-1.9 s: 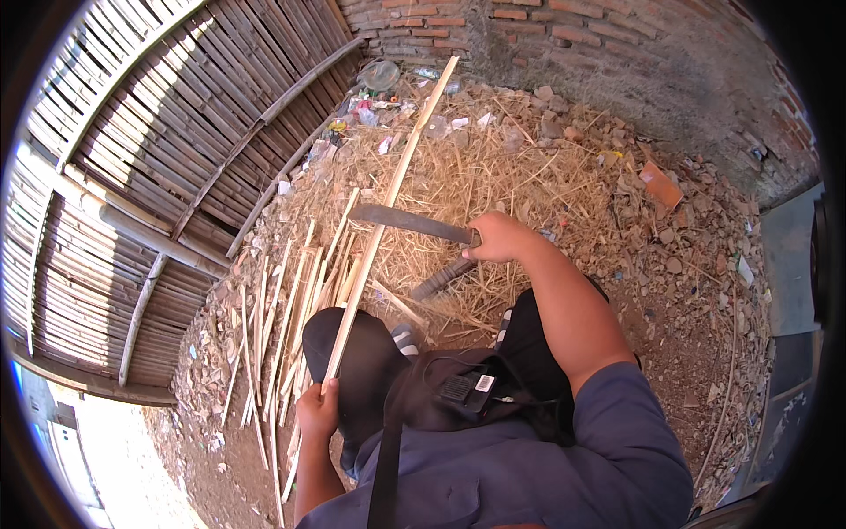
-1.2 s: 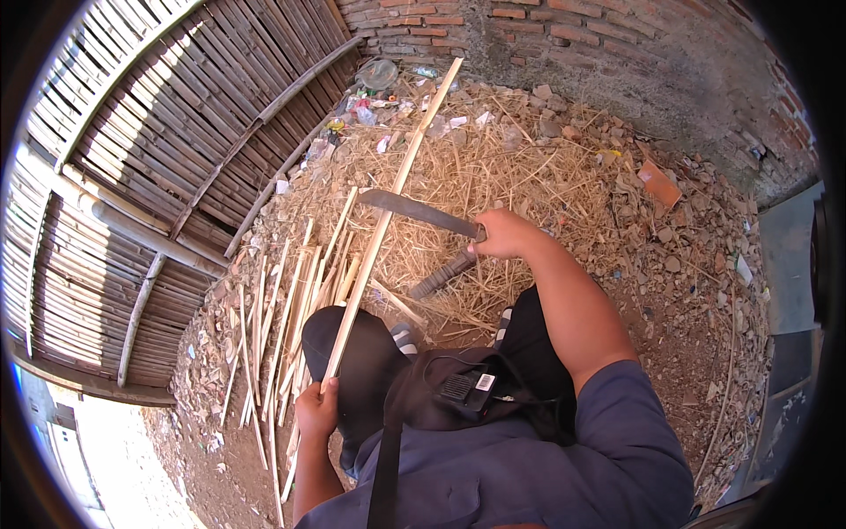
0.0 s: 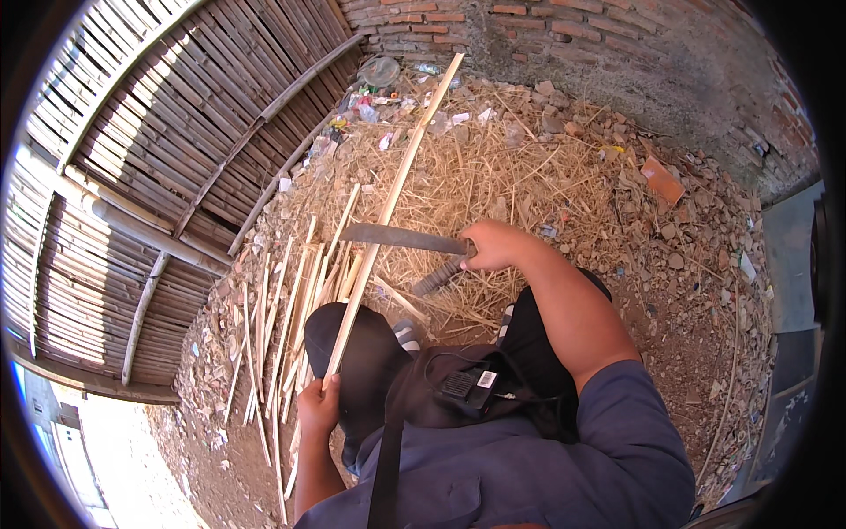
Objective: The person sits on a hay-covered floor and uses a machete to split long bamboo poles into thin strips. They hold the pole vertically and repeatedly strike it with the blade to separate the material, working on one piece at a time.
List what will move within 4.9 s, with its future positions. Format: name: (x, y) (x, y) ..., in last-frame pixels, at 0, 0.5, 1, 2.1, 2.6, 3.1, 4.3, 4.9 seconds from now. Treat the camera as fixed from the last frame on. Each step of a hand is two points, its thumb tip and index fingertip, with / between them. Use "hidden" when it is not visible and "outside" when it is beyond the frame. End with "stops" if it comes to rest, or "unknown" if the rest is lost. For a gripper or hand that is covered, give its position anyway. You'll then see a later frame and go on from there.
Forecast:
machete with dark blade: (418, 239) (419, 239) (425, 223) (408, 256) (414, 245) (416, 225) (401, 270) (413, 237)
long pale bamboo strip: (379, 233) (379, 231) (380, 230) (382, 231) (384, 231) (385, 232) (395, 250) (400, 250)
left hand: (336, 377)/(328, 396) (335, 377)/(330, 395) (336, 378)/(327, 400) (336, 376)/(330, 398) (334, 376)/(331, 397) (330, 386)/(330, 405) (343, 403)/(333, 419) (333, 402)/(332, 423)

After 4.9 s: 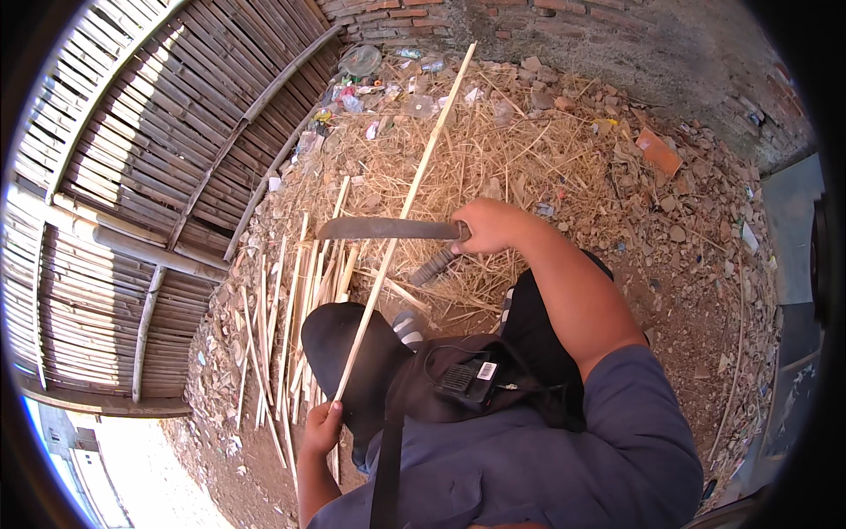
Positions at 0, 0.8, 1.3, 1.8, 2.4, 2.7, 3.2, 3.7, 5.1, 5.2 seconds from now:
machete with dark blade: (403, 229) (408, 226) (416, 195) (417, 190) (420, 185) (396, 254) (405, 218) (414, 195) (401, 231) (401, 240)
right hand: (459, 252)/(461, 237) (459, 250)/(464, 236) (463, 235)/(469, 221) (460, 232)/(466, 217) (460, 229)/(470, 215) (454, 262)/(457, 247) (457, 252)/(461, 235) (462, 237)/(467, 221) (458, 256)/(459, 239) (459, 259)/(460, 241)

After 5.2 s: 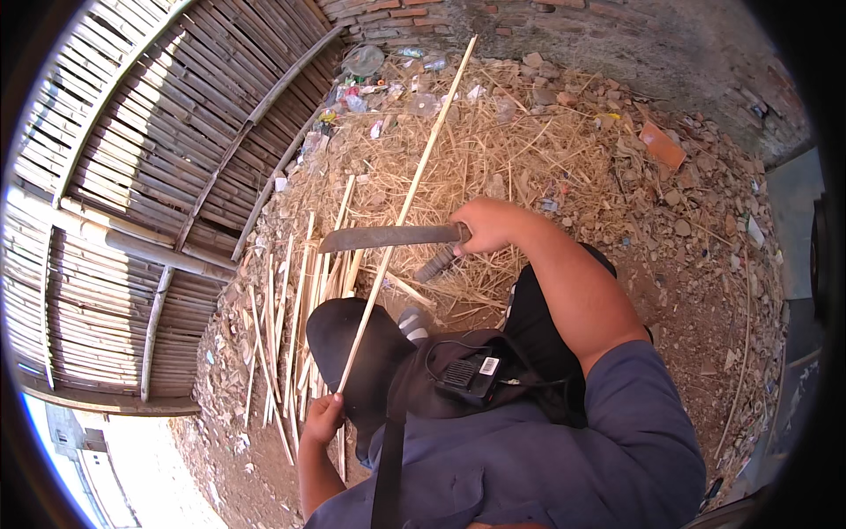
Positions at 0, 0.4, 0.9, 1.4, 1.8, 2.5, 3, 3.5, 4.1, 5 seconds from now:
machete with dark blade: (404, 235) (417, 197) (418, 198) (417, 197) (417, 198) (423, 186) (422, 183) (415, 201) (406, 223) (409, 213)
right hand: (462, 254)/(463, 237) (468, 231)/(473, 212) (467, 232)/(472, 214) (465, 233)/(470, 214) (465, 233)/(470, 215) (467, 228)/(471, 211) (469, 226)/(473, 208) (466, 235)/(468, 215) (460, 247)/(461, 230) (461, 244)/(464, 226)

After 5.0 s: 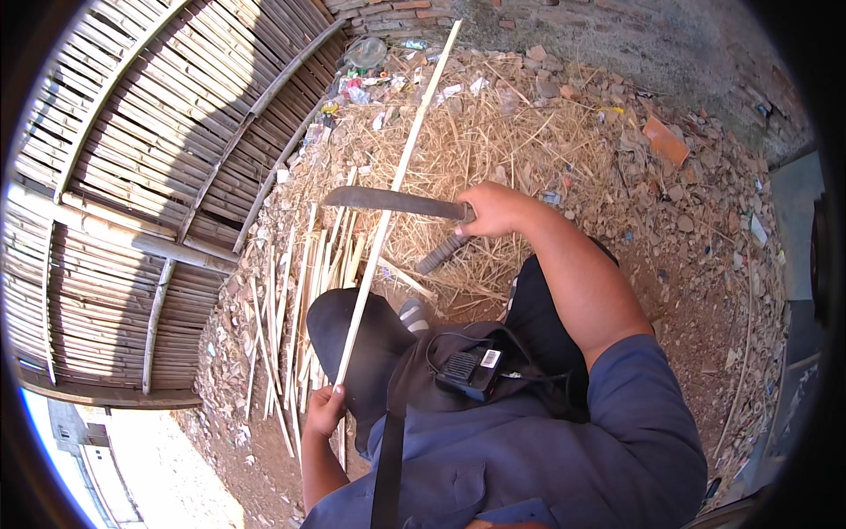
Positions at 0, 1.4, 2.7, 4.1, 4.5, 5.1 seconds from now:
machete with dark blade: (410, 204) (405, 221) (406, 220) (415, 202) stops

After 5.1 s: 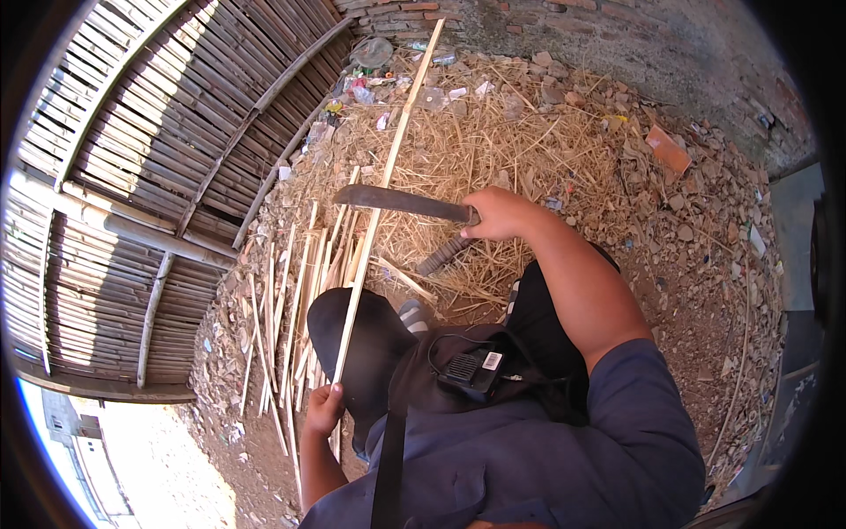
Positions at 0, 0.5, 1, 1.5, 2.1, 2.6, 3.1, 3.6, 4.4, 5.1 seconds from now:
machete with dark blade: (416, 204) (414, 205) (414, 205) (414, 210) (414, 213) (413, 223) (416, 216) (421, 230) (426, 200) (433, 179)
long pale bamboo strip: (371, 224) (369, 223) (371, 223) (370, 226) (365, 230) (352, 238) (359, 229) (390, 234) stops
right hand: (465, 237)/(470, 218) (462, 239)/(467, 219) (462, 243)/(467, 224) (462, 249)/(465, 228) (462, 253)/(467, 233) (462, 260)/(465, 241) (463, 243)/(471, 218) (475, 245)/(474, 230) (476, 231)/(480, 217) (478, 218)/(486, 204)

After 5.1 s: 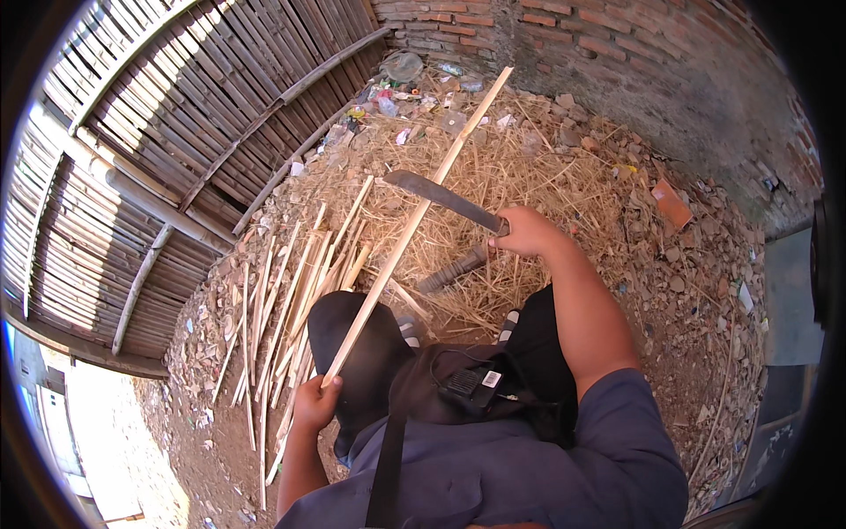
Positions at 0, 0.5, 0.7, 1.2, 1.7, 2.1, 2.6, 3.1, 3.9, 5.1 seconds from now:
machete with dark blade: (453, 201) (438, 225) (449, 213) (445, 218) (439, 226) (440, 225) (439, 226) (437, 226) stops
long pale bamboo strip: (403, 242) (394, 241) (399, 240) (394, 236) (390, 238) (391, 238) (391, 237) (390, 236) (386, 234) (382, 230)
right hand: (490, 244)/(499, 232) (482, 258)/(492, 244) (487, 254)/(497, 241) (487, 254)/(496, 241) (482, 260)/(488, 245) (482, 261)/(488, 245) (482, 262)/(487, 245) (479, 264)/(486, 250) (474, 267)/(479, 252) (473, 269)/(478, 251)

